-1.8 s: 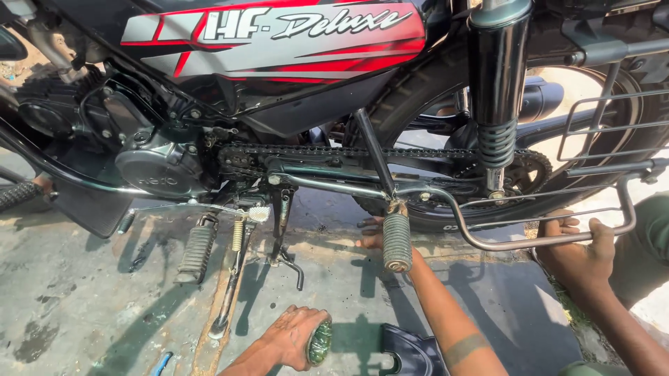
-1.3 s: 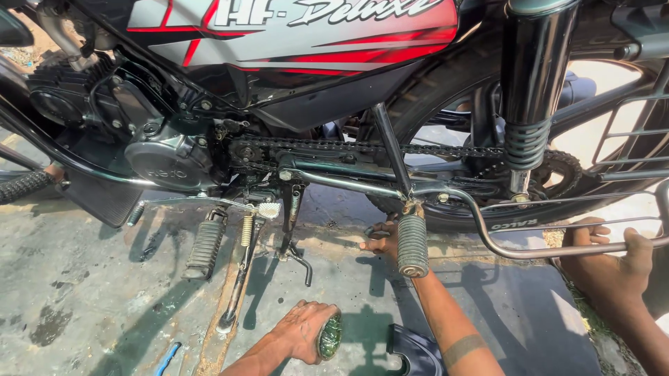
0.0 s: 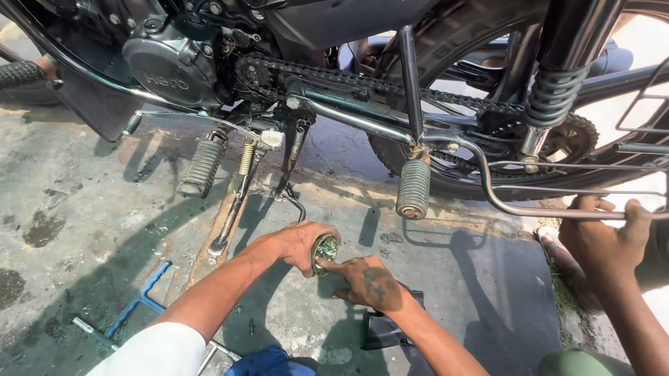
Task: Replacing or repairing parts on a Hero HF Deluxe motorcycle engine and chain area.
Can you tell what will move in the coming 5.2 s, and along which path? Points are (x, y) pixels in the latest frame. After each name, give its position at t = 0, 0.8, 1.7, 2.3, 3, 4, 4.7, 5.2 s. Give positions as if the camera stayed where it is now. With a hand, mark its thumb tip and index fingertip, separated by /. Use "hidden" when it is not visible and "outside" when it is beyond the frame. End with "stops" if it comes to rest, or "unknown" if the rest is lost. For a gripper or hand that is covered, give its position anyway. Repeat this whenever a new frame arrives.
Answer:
small tub of green grease: (325, 252) (315, 247) (304, 266) (304, 266) (303, 268) (308, 271) (297, 275) (299, 279)
left hand: (308, 278)/(335, 245) (300, 272)/(327, 238) (286, 291)/(313, 259) (285, 290)/(313, 257) (285, 291)/(312, 256) (290, 295)/(318, 264) (277, 296)/(306, 265) (279, 299)/(310, 265)
right hand: (334, 300)/(316, 259) (356, 277)/(355, 249) (430, 167)/(464, 153) (439, 142)/(412, 148) (406, 166)/(457, 149) (365, 180)/(393, 159) (423, 180)/(439, 158) (621, 188)/(608, 201)

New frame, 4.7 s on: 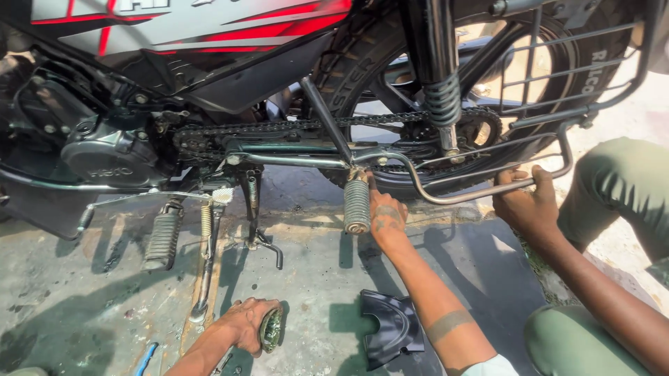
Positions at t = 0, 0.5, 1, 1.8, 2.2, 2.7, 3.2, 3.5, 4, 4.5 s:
small tub of green grease: (272, 329) (275, 332) (280, 335) (279, 343) (282, 346) (278, 349) (278, 350) (280, 346) (288, 344) (281, 347)
left hand: (255, 358)/(279, 316) (259, 361)/(284, 314) (265, 366)/(290, 318) (261, 369)/(287, 326) (270, 372)/(290, 328) (262, 373)/(288, 336) (260, 373)/(286, 337) (272, 367)/(288, 329) (285, 356)/(293, 327) (280, 354)/(285, 327)
right hand: (362, 202)/(371, 178) (515, 164)/(509, 177) (384, 195)/(391, 180) (399, 183)/(402, 161) (522, 166)/(515, 149) (522, 170)/(515, 157) (525, 162)/(527, 163) (532, 166)/(521, 141) (545, 173)/(491, 159) (544, 170)/(489, 157)

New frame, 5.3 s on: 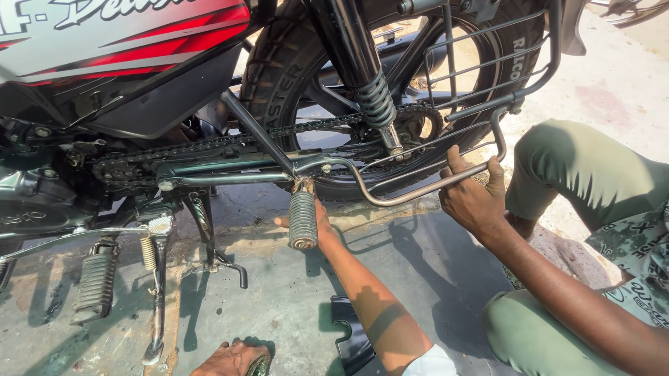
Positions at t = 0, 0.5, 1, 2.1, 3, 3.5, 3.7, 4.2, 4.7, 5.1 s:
small tub of green grease: (259, 367) (255, 359) (253, 360) (250, 344) (262, 331) (258, 326) (254, 329) (245, 347) (247, 355) (243, 357)
left hand: outside/(265, 353) (254, 361)/(260, 345) (252, 370)/(256, 350) outside/(259, 330) (246, 365)/(272, 319) (249, 361)/(267, 311) (244, 364)/(262, 313) outside/(253, 334) outside/(255, 340) outside/(254, 345)
right hand: (495, 158)/(444, 155) (495, 159)/(448, 154) (496, 156)/(452, 150) outside/(242, 347) (293, 369)/(259, 339) (292, 337)/(283, 307) (292, 271)/(297, 242) (282, 209)/(307, 186) (262, 223)/(294, 180) (238, 224)/(276, 179)

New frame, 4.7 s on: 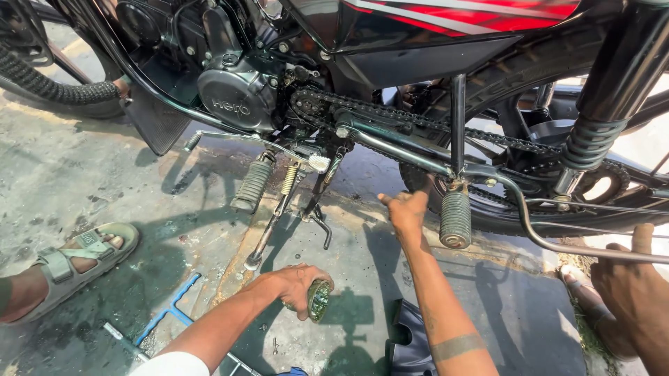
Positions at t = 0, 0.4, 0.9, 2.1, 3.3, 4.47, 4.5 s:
left hand: (300, 322)/(328, 292) (298, 326)/(324, 295) (296, 329)/(324, 299) (294, 326)/(323, 298) (310, 326)/(338, 302) stops
right hand: (382, 196)/(428, 173) (369, 187)/(415, 164) (371, 197)/(415, 162) (416, 191)/(404, 159) (668, 251)/(606, 216) (464, 232)/(500, 204) (460, 229)/(500, 201)

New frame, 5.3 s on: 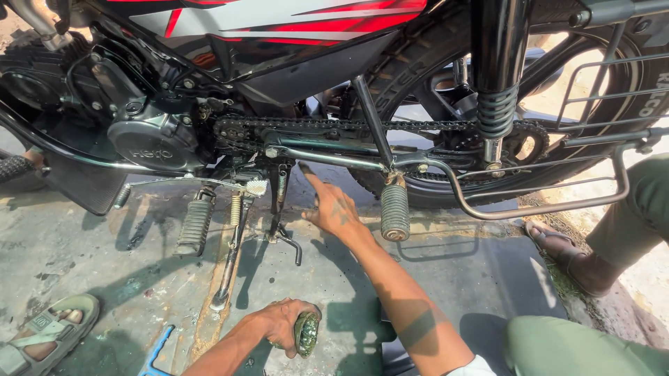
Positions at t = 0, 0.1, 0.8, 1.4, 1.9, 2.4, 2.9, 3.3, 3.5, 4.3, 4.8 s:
small tub of green grease: (306, 332) (307, 333) (323, 313) (317, 308) (320, 287) (323, 289) (315, 284) (312, 300) (313, 302) (311, 311) (307, 311)
left hand: (290, 359)/(315, 324) (290, 360)/(315, 323) (309, 339)/(332, 302) (306, 336)/(328, 295) (313, 314)/(331, 272) (314, 316)/(334, 274) (309, 310)/(325, 266) (301, 326)/(323, 287) (301, 327)/(324, 289) (298, 338)/(320, 298) (296, 339)/(317, 299)
right hand: (314, 217)/(314, 176) (318, 224)/(317, 186) (357, 232)/(385, 191) (404, 241)/(407, 228) (326, 323)/(322, 279) (328, 341)/(320, 303) (354, 288)/(366, 258) (393, 191)/(408, 172) (385, 193)/(409, 174) (344, 210)/(373, 172) (384, 180)/(391, 180)

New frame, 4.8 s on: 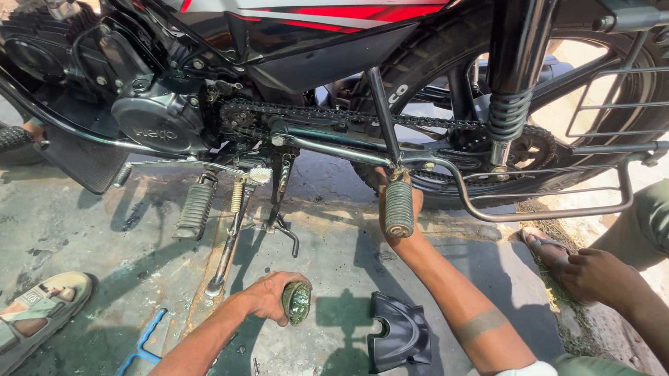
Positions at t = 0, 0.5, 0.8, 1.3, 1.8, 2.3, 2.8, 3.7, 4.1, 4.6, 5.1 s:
small tub of green grease: (297, 302) (300, 302) (301, 303) (302, 303) (303, 289) (300, 293) (298, 292) (280, 302) (281, 303) (283, 306) (292, 307)
left hand: (285, 329)/(308, 291) (287, 329)/(313, 291) (289, 327)/(314, 289) (288, 330)/(314, 291) (293, 316)/(313, 274) (285, 319)/(308, 286) (283, 318)/(306, 286) (267, 327)/(291, 292) (269, 328)/(294, 295) (270, 329)/(294, 295) (279, 331)/(303, 298)
right hand: (380, 175)/(388, 175) (385, 198)/(372, 177) (395, 197)/(412, 164) (346, 204)/(351, 163) (337, 294)/(335, 245) (322, 302)/(294, 289) (329, 309)/(308, 295) (330, 189)/(363, 164) (295, 195)/(340, 162) (337, 215)/(343, 190) (336, 229)/(352, 195)

